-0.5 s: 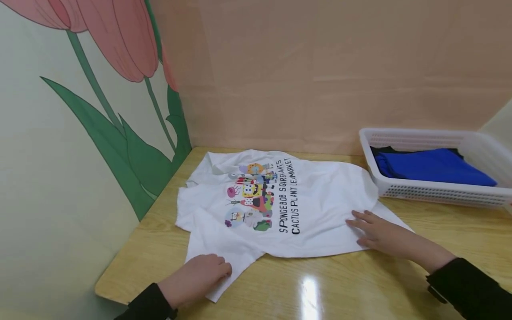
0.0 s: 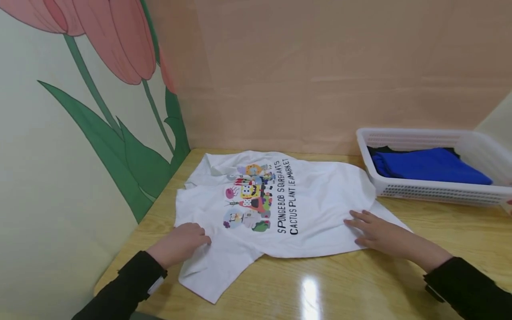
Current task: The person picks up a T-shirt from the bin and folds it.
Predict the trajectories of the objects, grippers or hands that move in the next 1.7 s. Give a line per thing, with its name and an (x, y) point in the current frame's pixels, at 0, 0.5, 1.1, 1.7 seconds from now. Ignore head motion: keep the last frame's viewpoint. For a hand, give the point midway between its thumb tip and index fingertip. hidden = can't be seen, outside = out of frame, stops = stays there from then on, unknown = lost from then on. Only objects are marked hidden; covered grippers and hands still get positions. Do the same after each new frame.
left hand: (216, 247) (200, 261) (225, 228) (249, 216)
right hand: (362, 232) (361, 232) (356, 217) (348, 214)

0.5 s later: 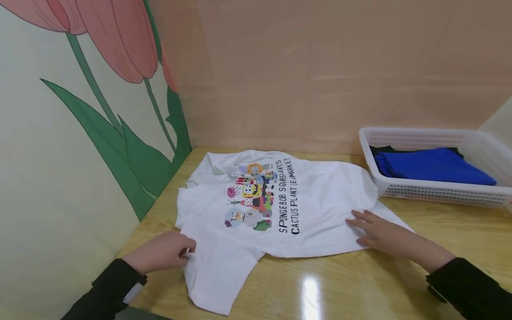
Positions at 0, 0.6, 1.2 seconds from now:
left hand: (201, 259) (226, 227) (251, 215)
right hand: (363, 232) (358, 217) (350, 213)

